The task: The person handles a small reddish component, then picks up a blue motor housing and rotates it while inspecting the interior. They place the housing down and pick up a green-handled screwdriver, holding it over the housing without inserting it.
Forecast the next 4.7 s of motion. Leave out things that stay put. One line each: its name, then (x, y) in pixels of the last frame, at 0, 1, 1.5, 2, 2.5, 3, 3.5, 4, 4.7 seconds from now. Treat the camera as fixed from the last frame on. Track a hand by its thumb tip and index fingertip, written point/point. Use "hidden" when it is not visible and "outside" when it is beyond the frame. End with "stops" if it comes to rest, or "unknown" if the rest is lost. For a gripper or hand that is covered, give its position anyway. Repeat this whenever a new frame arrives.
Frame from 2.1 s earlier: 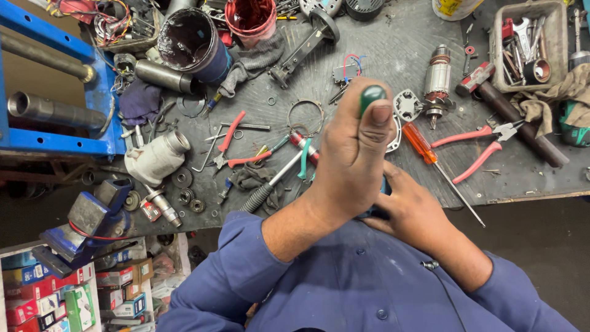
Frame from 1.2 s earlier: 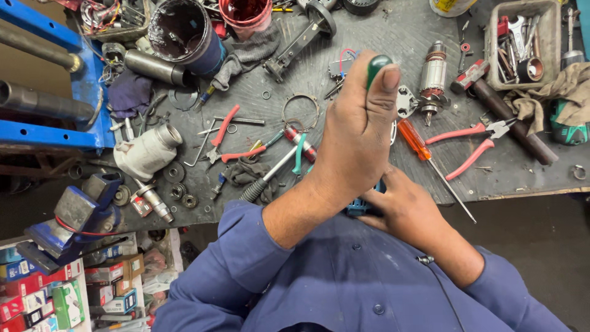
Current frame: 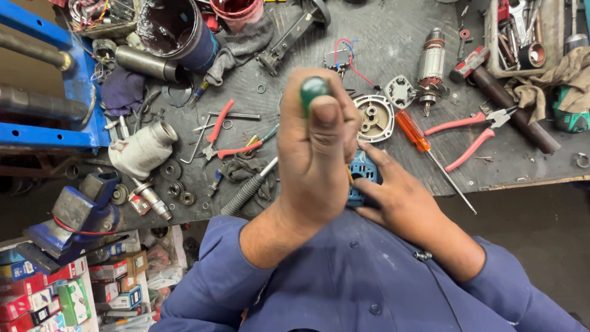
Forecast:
green-handled screwdriver: (314, 91) (378, 76) (377, 49) (381, 46) (383, 53) (380, 54) (391, 88) (397, 73) (406, 70)
blue motor housing: (362, 177) (364, 185) (365, 189) (366, 189) (364, 190) (363, 196) hidden hidden hidden
left hand: (327, 112)/(348, 106) (392, 86)/(391, 81) (391, 61)/(392, 67) (395, 58)/(395, 67) (395, 63)/(395, 74) (396, 62)/(394, 63) (404, 94)/(397, 90) (408, 89)/(402, 84) (419, 83)/(409, 83)

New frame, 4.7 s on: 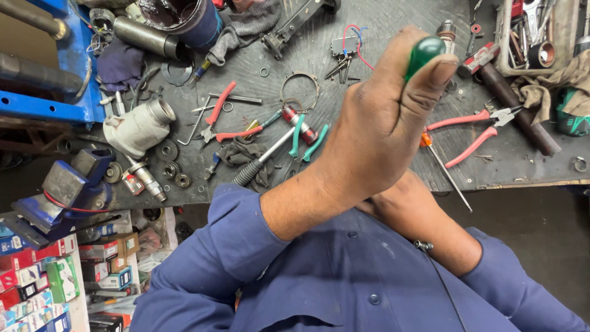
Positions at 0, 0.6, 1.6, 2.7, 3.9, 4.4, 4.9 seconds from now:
green-handled screwdriver: (425, 53) (370, 36) (390, 72) (419, 26) (429, 49) (429, 51) (439, 81)
left hand: (439, 66)/(425, 68) (379, 50)/(387, 61) (399, 88)/(406, 91) (422, 45)/(439, 60) (436, 60)/(436, 84) (446, 55)/(438, 76) (461, 92)/(448, 86)
right hand: (353, 204)/(351, 173) (364, 202)/(359, 162) (363, 207)/(371, 164) (366, 201)/(374, 174) (364, 204)/(371, 176) (361, 202)/(370, 173) (358, 197)/(368, 175)

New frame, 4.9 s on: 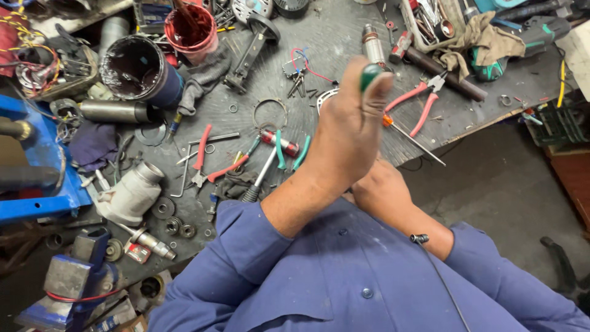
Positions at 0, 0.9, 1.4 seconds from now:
green-handled screwdriver: (370, 76) (308, 35) (265, 25)
blue motor housing: (339, 172) (333, 163) (329, 153)
left hand: (387, 78)/(378, 77) (320, 31)/(326, 41) (272, 10)/(288, 31)
right hand: (344, 193)/(344, 171) (347, 195)/(339, 168) (345, 184)/(334, 158)

